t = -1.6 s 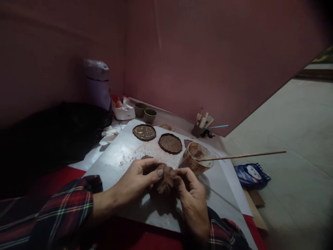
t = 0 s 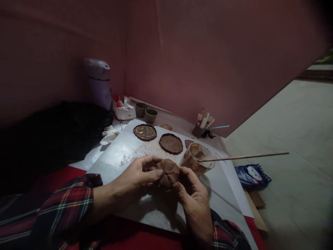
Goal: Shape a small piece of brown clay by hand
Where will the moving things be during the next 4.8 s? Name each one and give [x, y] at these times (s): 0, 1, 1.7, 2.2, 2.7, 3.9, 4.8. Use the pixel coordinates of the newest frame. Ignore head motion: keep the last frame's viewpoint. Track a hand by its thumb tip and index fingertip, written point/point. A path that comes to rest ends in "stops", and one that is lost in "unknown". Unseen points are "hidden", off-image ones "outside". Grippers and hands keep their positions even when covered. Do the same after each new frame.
left hand: [168, 172]/[169, 165] [165, 181]/[166, 176] [164, 180]/[166, 177] [166, 178]/[171, 173] [168, 180]/[171, 174] [168, 181]/[167, 176] [167, 182]/[166, 178]
right hand: [173, 179]/[171, 171] [165, 183]/[167, 177] [164, 182]/[166, 177] [166, 179]/[167, 172] [168, 179]/[167, 172] [167, 180]/[166, 175] [166, 180]/[165, 176]

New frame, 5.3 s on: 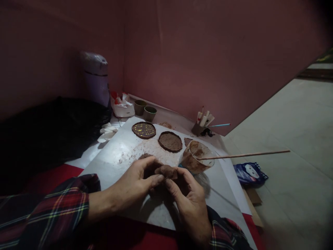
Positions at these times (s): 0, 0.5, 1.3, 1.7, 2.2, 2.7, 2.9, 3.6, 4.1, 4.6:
small piece of brown clay: [166, 173] [166, 177] [163, 177] [165, 177] [166, 178] [165, 177] [166, 177] [168, 170] [165, 177] [164, 180]
left hand: [168, 177]/[167, 175] [169, 174]/[168, 173] [172, 188]/[170, 174] [171, 182]/[172, 177] [171, 175]/[171, 176] [170, 171]/[174, 175] [170, 173]/[175, 175] [169, 176]/[172, 166] [165, 182]/[171, 174] [160, 163]/[163, 150]
right hand: [167, 179]/[165, 172] [175, 172]/[168, 172] [174, 173]/[166, 171] [174, 173]/[167, 173] [175, 174]/[167, 174] [171, 175]/[167, 176] [172, 175]/[167, 174] [172, 177]/[170, 169] [169, 182]/[168, 173] [168, 183]/[165, 177]

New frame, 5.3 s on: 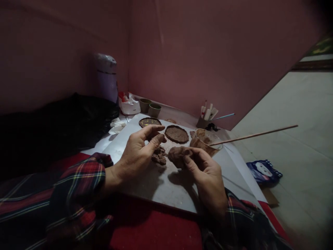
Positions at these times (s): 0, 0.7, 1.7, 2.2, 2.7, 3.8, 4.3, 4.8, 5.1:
small piece of brown clay: [178, 156] [183, 153] [177, 165] [175, 186] [177, 186] [171, 166] [172, 167] [174, 167] [175, 168]
left hand: [166, 134]/[167, 127] [168, 141]/[171, 133] [169, 164]/[174, 162] [178, 183]/[180, 169] [181, 195]/[176, 185] [172, 170]/[170, 170] [171, 167]/[176, 164] [171, 166]/[174, 168] [172, 160]/[177, 163]
right hand: [184, 156]/[182, 153] [188, 154]/[188, 147] [184, 155]/[178, 152] [187, 155]/[179, 167] [190, 154]/[180, 163] [173, 170]/[171, 167] [174, 165]/[172, 166] [176, 167]/[173, 167] [179, 160]/[175, 167]

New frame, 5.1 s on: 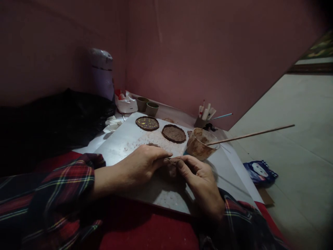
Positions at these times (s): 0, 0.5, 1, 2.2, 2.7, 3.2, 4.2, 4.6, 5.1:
left hand: [168, 160]/[173, 164] [172, 178]/[172, 167] [172, 172]/[169, 160] [171, 168]/[174, 164] [170, 167]/[178, 154] [164, 165]/[169, 164] [172, 159]/[176, 153] [174, 165]/[174, 168] [174, 167]/[176, 164]
right hand: [175, 160]/[171, 168] [179, 158]/[170, 158] [174, 169]/[171, 150] [173, 172]/[171, 158] [177, 166]/[175, 150] [182, 163]/[177, 151] [178, 163]/[179, 153] [178, 164]/[176, 156] [178, 162]/[175, 162]

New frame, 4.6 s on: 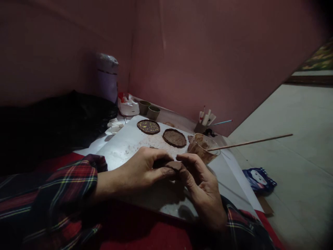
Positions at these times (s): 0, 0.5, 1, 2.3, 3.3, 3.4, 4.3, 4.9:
left hand: [176, 169]/[176, 172] [176, 172]/[177, 169] [178, 171]/[179, 168] [175, 158]/[175, 167] [175, 182]/[169, 175] [175, 182]/[170, 174] [175, 175]/[172, 176] [176, 173]/[173, 177]
right hand: [180, 168]/[178, 160] [180, 167]/[177, 166] [186, 164]/[178, 158] [182, 167]/[179, 155] [175, 176]/[175, 166] [176, 176]/[175, 165] [176, 172]/[173, 163] [179, 168]/[174, 162]

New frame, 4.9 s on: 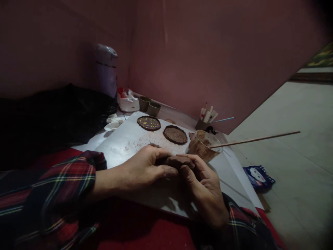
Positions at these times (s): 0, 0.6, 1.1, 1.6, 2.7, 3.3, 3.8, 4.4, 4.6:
small piece of brown clay: [180, 164] [180, 166] [181, 167] [178, 166] [172, 167] [175, 169] [176, 167] [178, 162] [176, 160]
left hand: [178, 171]/[174, 175] [176, 165]/[170, 174] [179, 158]/[186, 166] [167, 175]/[186, 150] [180, 176]/[180, 166] [182, 174]/[177, 172] [181, 164]/[175, 160] [179, 161]/[179, 145] [176, 159]/[174, 148]
right hand: [181, 165]/[175, 159] [180, 168]/[174, 161] [188, 162]/[181, 159] [189, 158]/[180, 160] [172, 181]/[181, 156] [178, 178]/[183, 167] [181, 179]/[188, 169] [185, 166]/[189, 154] [185, 162]/[186, 152]

